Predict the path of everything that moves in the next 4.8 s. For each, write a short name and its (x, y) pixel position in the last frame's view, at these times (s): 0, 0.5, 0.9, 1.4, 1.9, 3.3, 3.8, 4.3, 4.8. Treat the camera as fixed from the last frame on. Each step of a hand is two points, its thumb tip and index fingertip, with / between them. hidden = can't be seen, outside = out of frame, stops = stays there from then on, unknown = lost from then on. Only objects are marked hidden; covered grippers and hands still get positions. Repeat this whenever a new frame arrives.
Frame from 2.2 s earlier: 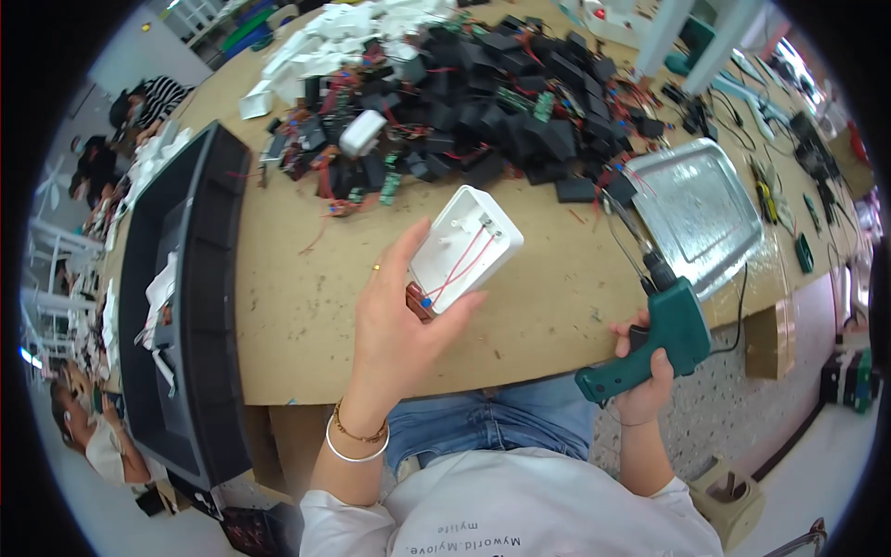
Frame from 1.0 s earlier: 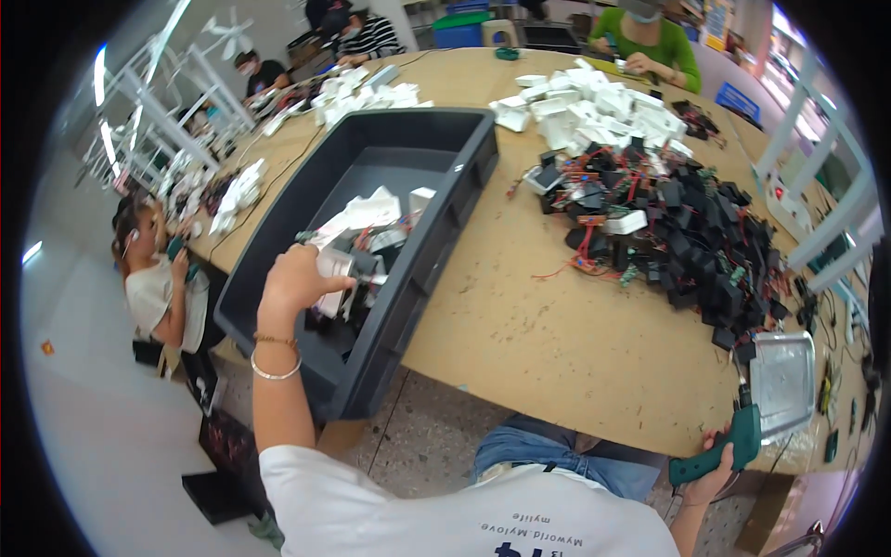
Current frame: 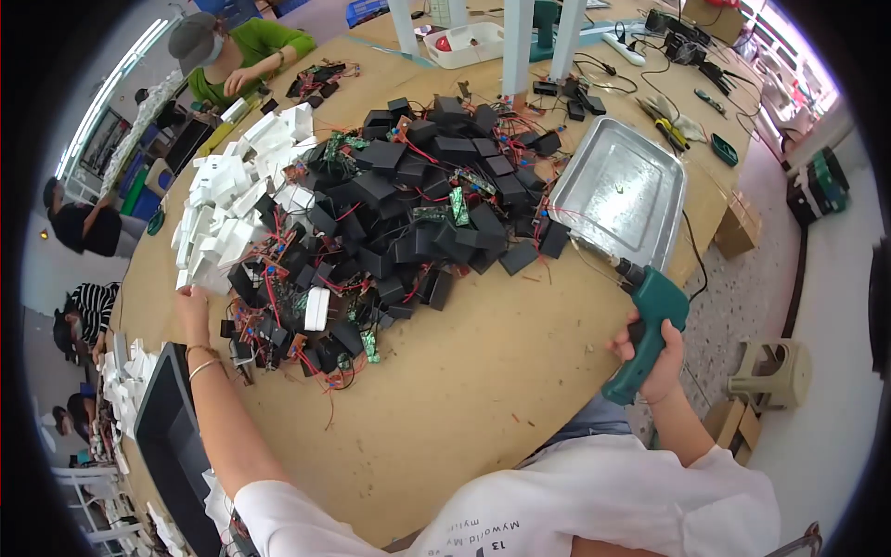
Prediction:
green soldering gun: (654, 313) (650, 314) (648, 306) (647, 305) (648, 303) (623, 359) (620, 365) (641, 343) (643, 349)
white plastic casing: (194, 273) (140, 285) (471, 377) (457, 378) (457, 378) (457, 378) (457, 378) (457, 378) (456, 355)
black capacitor with circuit board and red wires: hidden hidden hidden hidden (363, 469) hidden (454, 472) (457, 468) (391, 440)
left hand: (182, 300)/(171, 305) (152, 285)/(161, 296) (455, 395)/(443, 374) (439, 302)/(421, 288) (359, 459)/(340, 449) (538, 445)/(539, 430) (533, 444)/(536, 433) (530, 444)/(527, 434) (459, 368)/(446, 374)
right hand: (660, 318)/(622, 317) (662, 319)/(623, 316) (661, 312)/(625, 311) (660, 313)/(622, 311) (661, 308)/(624, 305) (559, 411)/(568, 365) (560, 407)/(573, 358) (581, 396)/(580, 342) (591, 399)/(594, 347)

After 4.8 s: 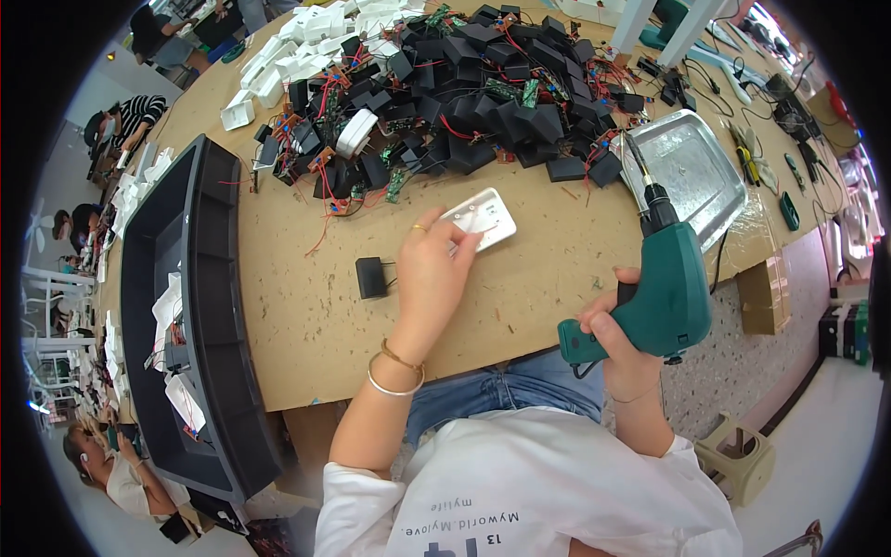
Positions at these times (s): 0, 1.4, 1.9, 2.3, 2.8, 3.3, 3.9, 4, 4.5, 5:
green soldering gun: (664, 290) (607, 334) (604, 329) (610, 329) stops
white plastic casing: (476, 223) (503, 239) (506, 238) (509, 236) stops
black capacitor with circuit board and red wires: (370, 277) (387, 275) stops
left hand: (473, 238)/(457, 239) (497, 251)/(483, 253) (499, 250)/(486, 250) (506, 254)/(493, 250) (505, 252)/(495, 243) (505, 253)/(496, 243) (508, 250)/(492, 242) (508, 250)/(492, 238) (510, 251)/(494, 246) (510, 251)/(495, 246)
right hand: (592, 315)/(615, 266) (577, 363)/(584, 330) (576, 359)/(586, 323) (579, 359)/(588, 327) stops

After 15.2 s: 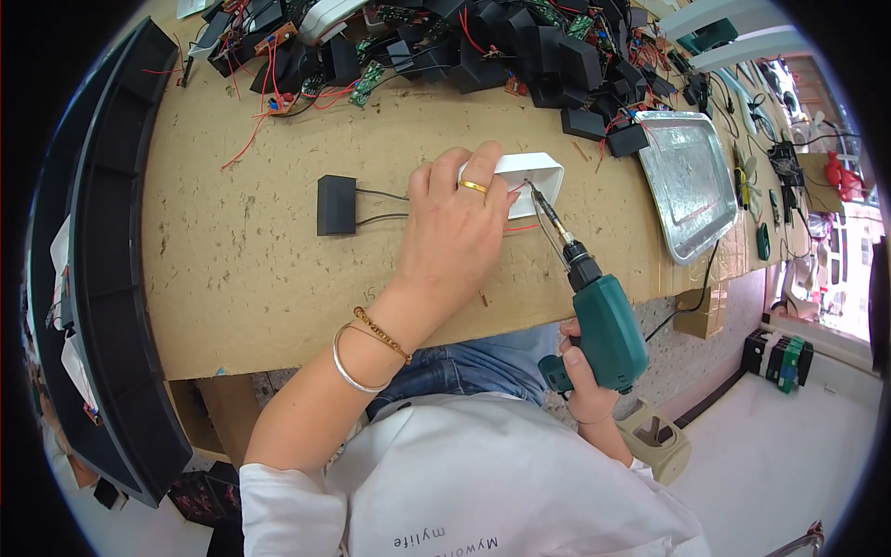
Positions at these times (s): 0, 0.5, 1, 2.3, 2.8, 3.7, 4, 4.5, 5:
green soldering gun: (607, 326) (624, 340) (623, 333) (613, 329) (611, 330) (599, 334) (595, 331) (590, 325) (594, 316)
black capacitor with circuit board and red wires: (337, 205) (335, 205) (332, 207) (341, 204) (353, 207) stops
left hand: (509, 201)/(493, 191) (508, 204)/(492, 189) (499, 204)/(491, 192) (494, 242)/(482, 226) (509, 199)/(502, 189) stops
right hand: (563, 353)/(573, 323) (584, 362)/(580, 333) (584, 352)/(579, 322) (578, 352)/(570, 321) (572, 352)/(567, 318) (558, 348)/(568, 325) (557, 346)/(566, 327) (552, 344)/(562, 325) (556, 338)/(566, 321)

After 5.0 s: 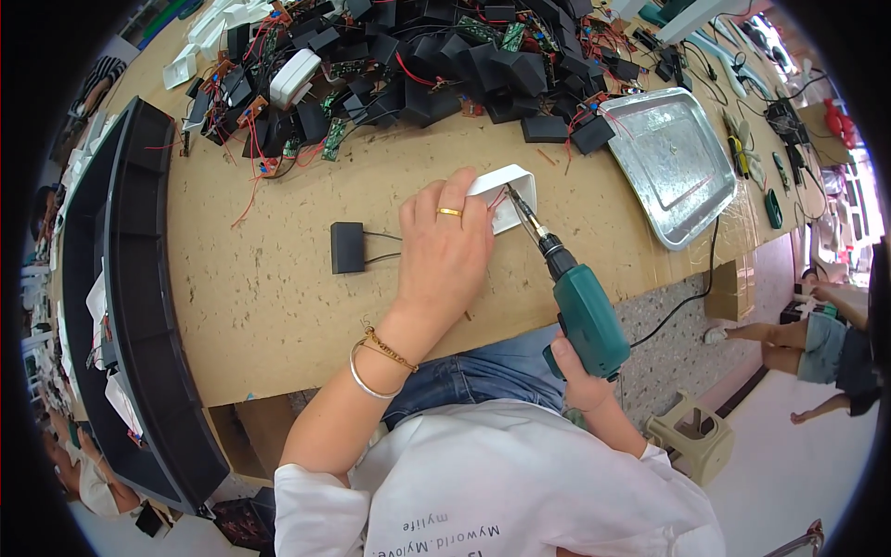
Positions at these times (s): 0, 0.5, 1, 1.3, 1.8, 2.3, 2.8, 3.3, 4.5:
green soldering gun: (588, 316) (591, 314) (596, 314) (597, 313) (600, 314) (601, 314) (609, 321) (602, 313) (621, 328)
right hand: (551, 342)/(561, 325) (553, 340)/(563, 321) (558, 340)/(568, 316) (559, 339)/(566, 319) (562, 338)/(568, 322) (561, 338)/(568, 321) (570, 348)/(576, 311) (562, 336)/(568, 328) (582, 354)/(584, 315)

